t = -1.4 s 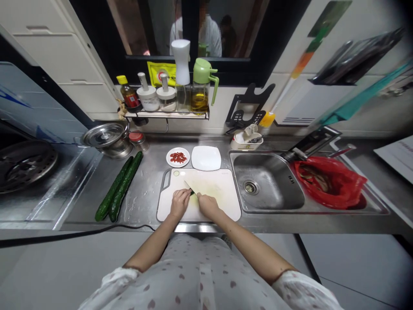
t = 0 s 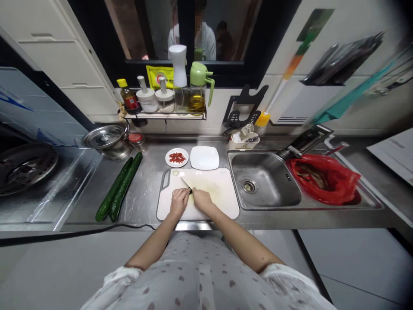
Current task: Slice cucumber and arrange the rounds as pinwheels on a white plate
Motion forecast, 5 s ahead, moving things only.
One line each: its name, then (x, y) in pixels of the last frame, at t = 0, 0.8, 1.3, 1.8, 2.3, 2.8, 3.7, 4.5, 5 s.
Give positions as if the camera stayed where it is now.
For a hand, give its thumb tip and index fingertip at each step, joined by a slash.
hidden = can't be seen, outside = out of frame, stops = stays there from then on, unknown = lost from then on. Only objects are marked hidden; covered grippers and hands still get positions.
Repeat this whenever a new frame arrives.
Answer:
kitchen knife with black handle: (192, 189) (196, 193) (190, 188) (197, 195) (203, 200) (213, 194) (216, 195) stops
thin cucumber round: hidden hidden hidden hidden hidden (199, 191) (193, 182) (179, 173) (179, 173)
left hand: (188, 193)/(191, 190) (188, 193)/(191, 189) (188, 193)/(191, 190) (188, 193)/(191, 190) (188, 192)/(190, 189) (182, 180)/(184, 179) (191, 181)/(191, 181) (176, 172)/(177, 171) (177, 172)/(176, 172)
right hand: (198, 195)/(194, 192) (204, 201)/(200, 197) (197, 193)/(193, 191) (206, 203)/(201, 199) (211, 206)/(206, 203) (217, 195)/(210, 188) (218, 195)/(212, 189) (223, 196)/(215, 189) (222, 197)/(215, 190)

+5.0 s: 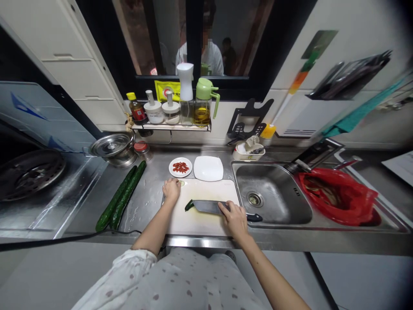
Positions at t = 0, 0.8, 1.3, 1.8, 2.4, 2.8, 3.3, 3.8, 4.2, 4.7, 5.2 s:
kitchen knife with black handle: (221, 208) (212, 199) (199, 206) (199, 207) (198, 205) (196, 204) (198, 206) (199, 208) (196, 204) stops
left hand: (179, 182)/(178, 183) (188, 206)/(189, 203) (190, 206)/(193, 202) stops
right hand: (226, 211)/(218, 204) (215, 206)/(214, 209) (206, 213)/(205, 212) (206, 213)/(204, 213) (207, 214)/(203, 212) (205, 214)/(200, 210) (206, 216)/(201, 213) (207, 216)/(202, 214) (204, 213)/(199, 211) stops

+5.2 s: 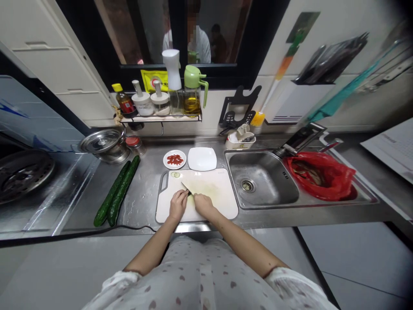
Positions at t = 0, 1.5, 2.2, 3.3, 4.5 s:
kitchen knife with black handle: (192, 193) (193, 193) (194, 194) (197, 196) (207, 196)
left hand: (186, 195)/(189, 191) (187, 195)/(190, 191) (186, 195)/(190, 191) (186, 195)/(190, 191) (175, 186)/(176, 183)
right hand: (200, 200)/(195, 199) (201, 200)/(196, 198) (203, 202)/(198, 200) (205, 205)/(200, 202) (212, 198)/(207, 198)

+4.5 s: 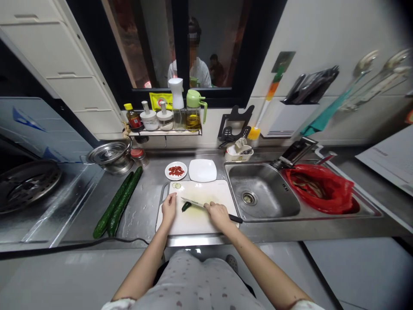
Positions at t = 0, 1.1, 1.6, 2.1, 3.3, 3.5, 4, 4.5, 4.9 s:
kitchen knife with black handle: (206, 208) (209, 206) (212, 207) stops
thin cucumber round: (206, 205) (195, 203) (187, 188) (181, 184) stops
left hand: (175, 197)/(177, 194) (196, 203)/(194, 200) (185, 186)/(185, 184) (182, 187)/(183, 183) (183, 187)/(181, 186) (182, 187)/(182, 186) (178, 186)/(179, 186) stops
right hand: (212, 210)/(206, 209) (212, 205)/(205, 201) (217, 207)/(210, 202) stops

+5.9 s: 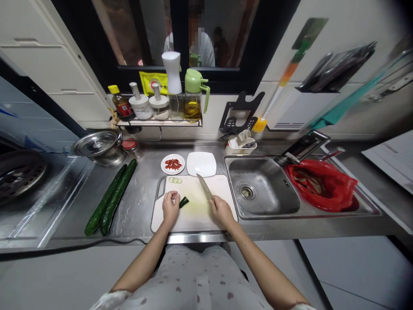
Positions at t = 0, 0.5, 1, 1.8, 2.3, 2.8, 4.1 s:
kitchen knife with black handle: (208, 192) (201, 203) (193, 205) (195, 209) (190, 202) (191, 204) (188, 200)
left hand: (177, 195)/(177, 193) (183, 202)/(186, 199) stops
right hand: (211, 200)/(210, 200) (205, 207)/(204, 205) (200, 211)/(197, 209) (205, 220)/(199, 213) (199, 212)/(193, 206) (200, 213)/(194, 208) (195, 208)/(190, 203)

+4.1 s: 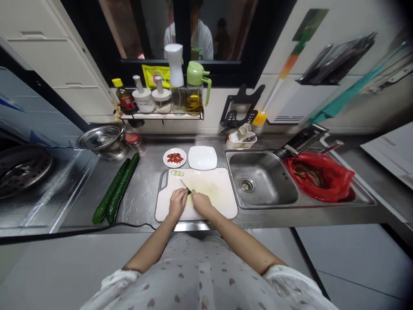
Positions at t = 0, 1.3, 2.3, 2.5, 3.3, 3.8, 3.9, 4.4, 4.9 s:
kitchen knife with black handle: (190, 191) (189, 189) (194, 194) (192, 191) (200, 195) (210, 195) (210, 195) (212, 196) (218, 198)
thin cucumber round: hidden hidden hidden hidden (194, 187) (197, 188) (196, 188) (195, 190) (186, 179)
left hand: (186, 194)/(189, 191) (186, 193)/(189, 191) (186, 193)/(189, 191) (186, 193)/(189, 191) (186, 193)/(188, 190) (176, 186)/(177, 182) (179, 184)/(180, 181) (195, 189)/(195, 188) (183, 178)/(183, 176)
right hand: (197, 198)/(192, 194) (196, 196)/(192, 192) (203, 204)/(197, 199) (199, 200)/(194, 195) (204, 199)/(202, 196) (215, 198)/(208, 191) (215, 198)/(207, 190) (213, 198)/(207, 191) (222, 200)/(215, 192)

